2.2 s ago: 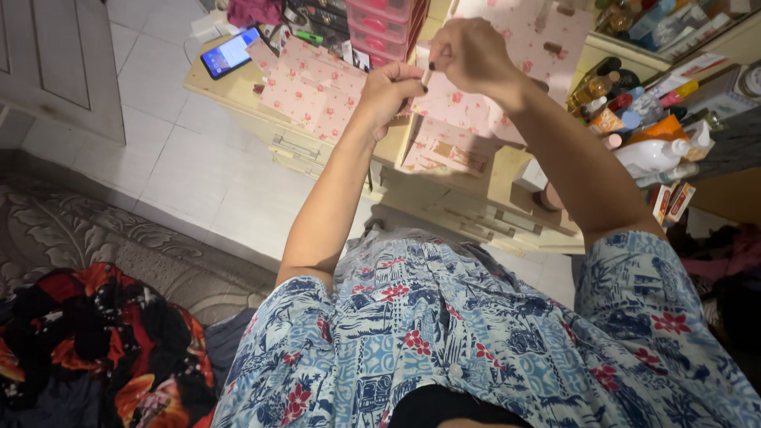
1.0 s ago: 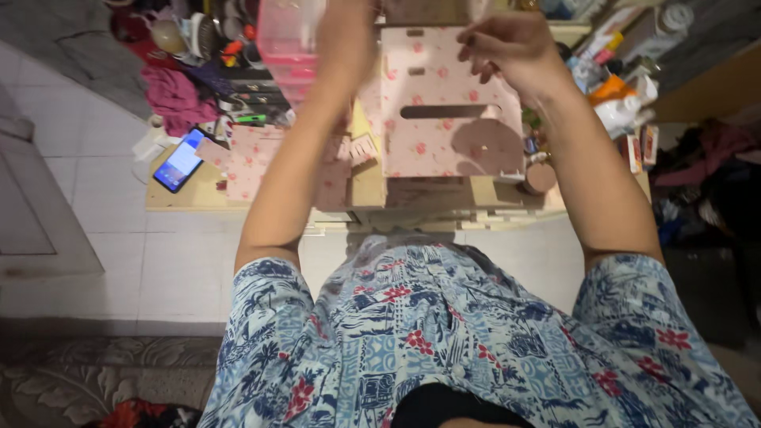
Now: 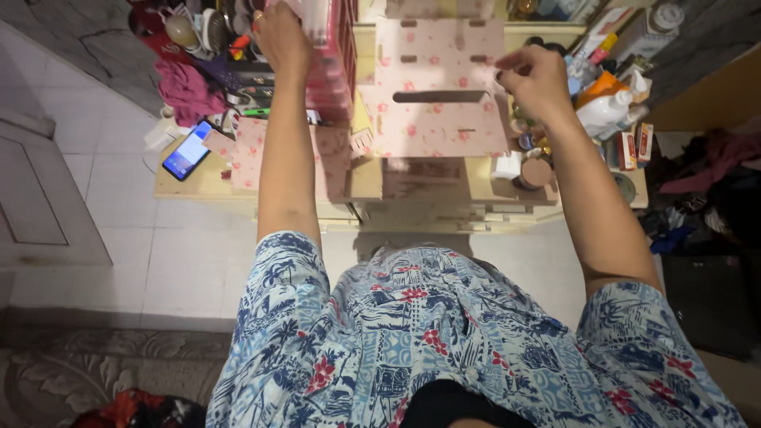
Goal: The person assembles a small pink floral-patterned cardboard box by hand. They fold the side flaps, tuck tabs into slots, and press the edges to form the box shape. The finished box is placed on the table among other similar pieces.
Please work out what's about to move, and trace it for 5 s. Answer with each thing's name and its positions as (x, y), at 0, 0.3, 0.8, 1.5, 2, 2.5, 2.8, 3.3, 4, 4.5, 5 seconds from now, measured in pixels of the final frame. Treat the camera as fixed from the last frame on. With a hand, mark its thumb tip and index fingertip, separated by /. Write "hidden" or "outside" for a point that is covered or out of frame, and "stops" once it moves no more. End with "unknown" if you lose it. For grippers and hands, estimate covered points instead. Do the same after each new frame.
pink floral cardboard box: (436, 101) (436, 101) (433, 122) (439, 155) (429, 122) (444, 117) (448, 120) (449, 127) (448, 132) stops
pink floral divider panel: hidden hidden hidden hidden hidden hidden (454, 48) (454, 48) (462, 47) (462, 56) (470, 56)
left hand: (292, 22)/(289, 14) (293, 15)/(294, 9) (383, 200)/(373, 158) (391, 132)/(384, 131) (391, 90)/(391, 75) (411, 81)/(404, 78) (417, 83)/(418, 81) (396, 108)/(400, 104) (399, 127)/(403, 117) (396, 129)/(399, 123) (394, 130)/(398, 121)
right hand: (503, 75)/(503, 64) (512, 84)/(507, 72) (479, 149)/(476, 140) (487, 140)/(482, 131) (472, 140)/(466, 135) (541, 89)/(534, 82) (516, 91)/(509, 85) (522, 86)/(512, 66) (480, 66)/(460, 42) (482, 59)/(471, 49) (475, 61)/(474, 59)

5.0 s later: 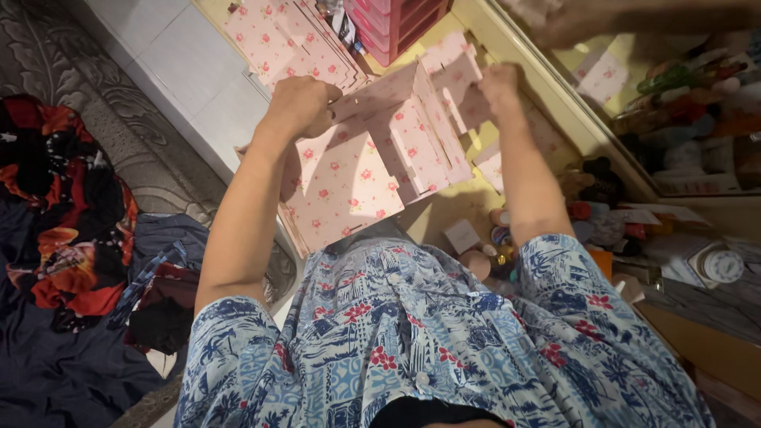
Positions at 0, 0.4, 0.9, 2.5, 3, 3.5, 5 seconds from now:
pink floral cardboard box: (363, 160) (377, 149) (384, 118) (328, 162) (328, 162) (342, 125) (339, 135)
pink floral divider panel: (454, 78) (487, 53) (522, 90) (350, 143) (368, 150) (356, 124) (361, 121)
left hand: (323, 112)/(336, 102) (337, 101)/(342, 96) (358, 60)/(358, 50) (357, 60)/(360, 52) (390, 66)/(396, 62) (321, 44)/(321, 34) (341, 73)/(340, 52)
right hand: (476, 73)/(478, 71) (516, 39)/(524, 28) (626, 32)/(632, 46) (452, 122)/(473, 111) (449, 134)/(449, 120) (422, 137)/(422, 124) (406, 130)/(408, 119)

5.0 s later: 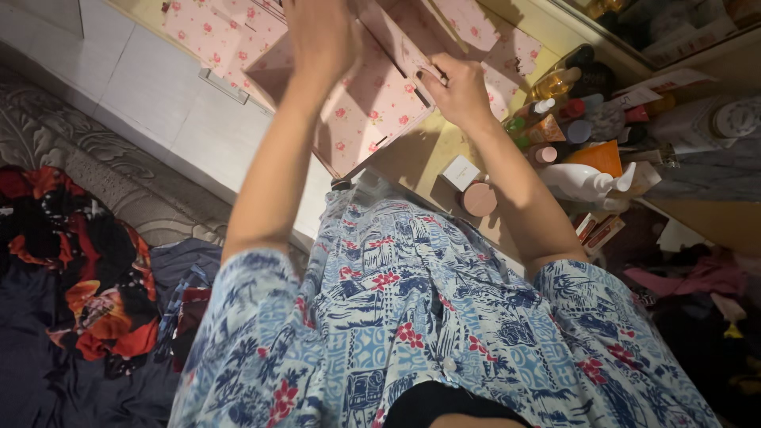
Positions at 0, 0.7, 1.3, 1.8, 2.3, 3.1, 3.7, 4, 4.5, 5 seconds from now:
pink floral cardboard box: (363, 83) (364, 83) (366, 77) (390, 85) (395, 81) (391, 65) (365, 58) (371, 58) stops
pink floral divider panel: (398, 42) (428, 60) (427, 56) (448, 47) (444, 41) (437, 28) (417, 25) stops
left hand: (349, 26)/(345, 3) (398, 133)/(408, 102) (377, 137)/(362, 96) (341, 122)/(303, 86) (326, 77)/(330, 74) (340, 112)/(316, 105) (388, 46)/(384, 33) (389, 47)/(385, 40) (383, 52)/(384, 36) (381, 52)/(382, 39)
right hand: (424, 75)/(424, 63) (437, 100)/(439, 93) (437, 95)/(443, 98) (444, 73)/(445, 71) (429, 26)/(441, 42) (437, 7)/(445, 2) outside/(413, 5) outside/(413, 18) (417, 2)/(429, 35) (420, 7)/(416, 33)

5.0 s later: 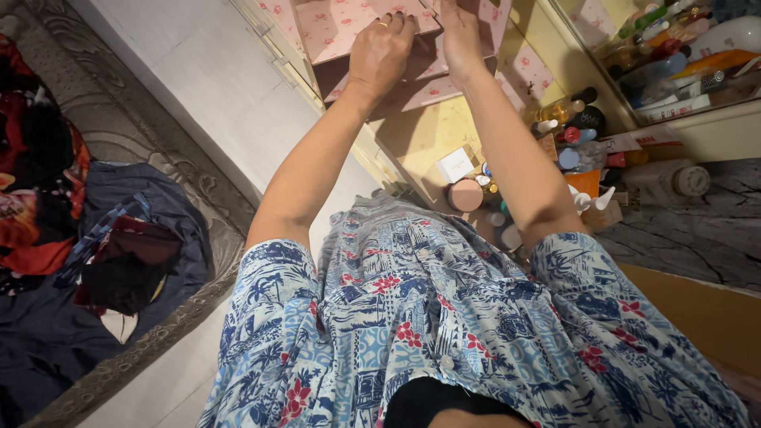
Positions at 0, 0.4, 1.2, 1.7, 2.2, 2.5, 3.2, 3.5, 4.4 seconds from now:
pink floral cardboard box: (400, 45) (401, 44) (402, 44) (403, 47) (406, 45) (409, 45) (404, 47) (405, 48) (403, 61)
left hand: (402, 36)/(406, 22) (402, 38)/(408, 22) (403, 41)/(410, 25) (404, 42)/(410, 27) (404, 37)/(414, 25) (423, 110)/(424, 96) (423, 71)/(423, 72) (423, 71)/(424, 72) outside/(289, 15)
right hand: outside/(438, 25) (449, 11)/(433, 8) (455, 9)/(433, 1) (450, 10)/outside (451, 10)/(427, 1) (452, 10)/(436, 0) (445, 16)/(451, 6) (445, 16)/(441, 4) outside/(455, 15)

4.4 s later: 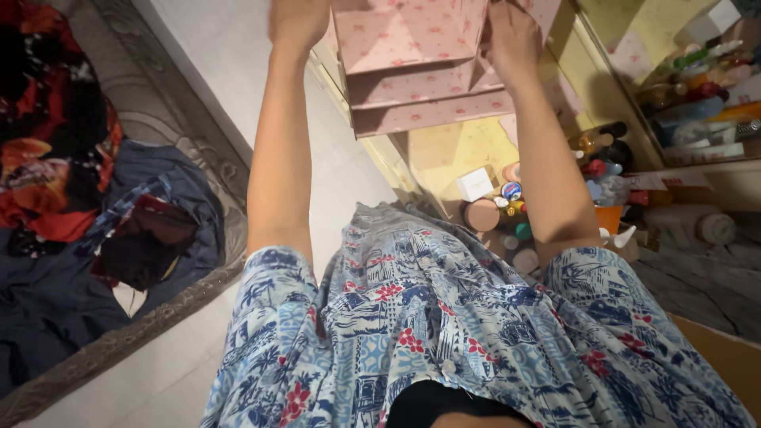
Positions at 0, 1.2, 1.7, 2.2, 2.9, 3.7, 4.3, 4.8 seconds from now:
pink floral cardboard box: (428, 59) (424, 41) (408, 30) (409, 42) (416, 56) (420, 83) (420, 81) (417, 72)
pink floral divider panel: (473, 33) (456, 31) (465, 25) (470, 41) (459, 93) (446, 118) (446, 116) (445, 101)
left hand: outside/(321, 7) (335, 50)/outside outside outside (385, 18)/(387, 14) (381, 55)/(382, 44) (378, 53)/(381, 46) (376, 38)/(381, 29)
right hand: outside/(484, 18) (475, 52)/(470, 45) unknown

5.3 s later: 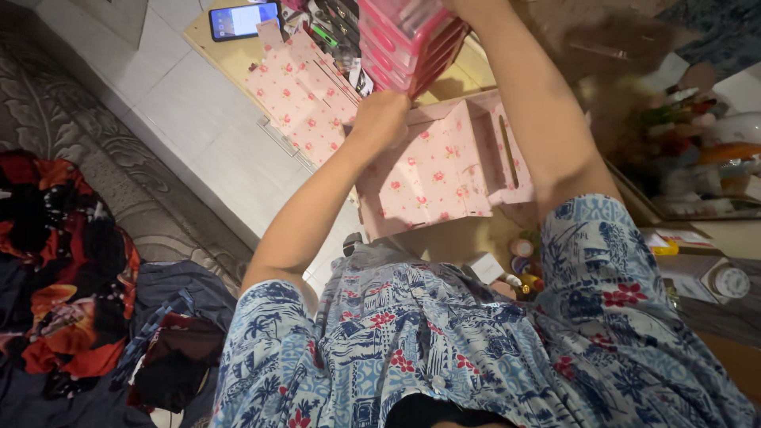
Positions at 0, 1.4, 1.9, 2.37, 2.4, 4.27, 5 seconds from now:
pink floral cardboard box: (438, 164) (398, 157) (400, 151) (398, 156) (397, 155) (465, 156) (448, 158)
pink floral divider panel: (472, 152) (436, 131) (428, 136) (428, 141) (427, 141) (515, 144) (479, 148)
pink floral flat panel: hidden (600, 217) (600, 217) (600, 217) (600, 217) (600, 217) (641, 179)
left hand: (394, 121)/(397, 116) (441, 137)/(425, 101) (433, 133)/(422, 103) (430, 130)/(420, 97) (428, 131)/(417, 97) (408, 157)/(385, 110) (370, 180)/(345, 135)
right hand: (486, 12)/(476, 9) (442, 174)/(446, 171) (433, 169)/(429, 166) (439, 181)/(435, 178) (438, 181)/(434, 179) (567, 166)/(572, 164) (518, 188)/(529, 157)

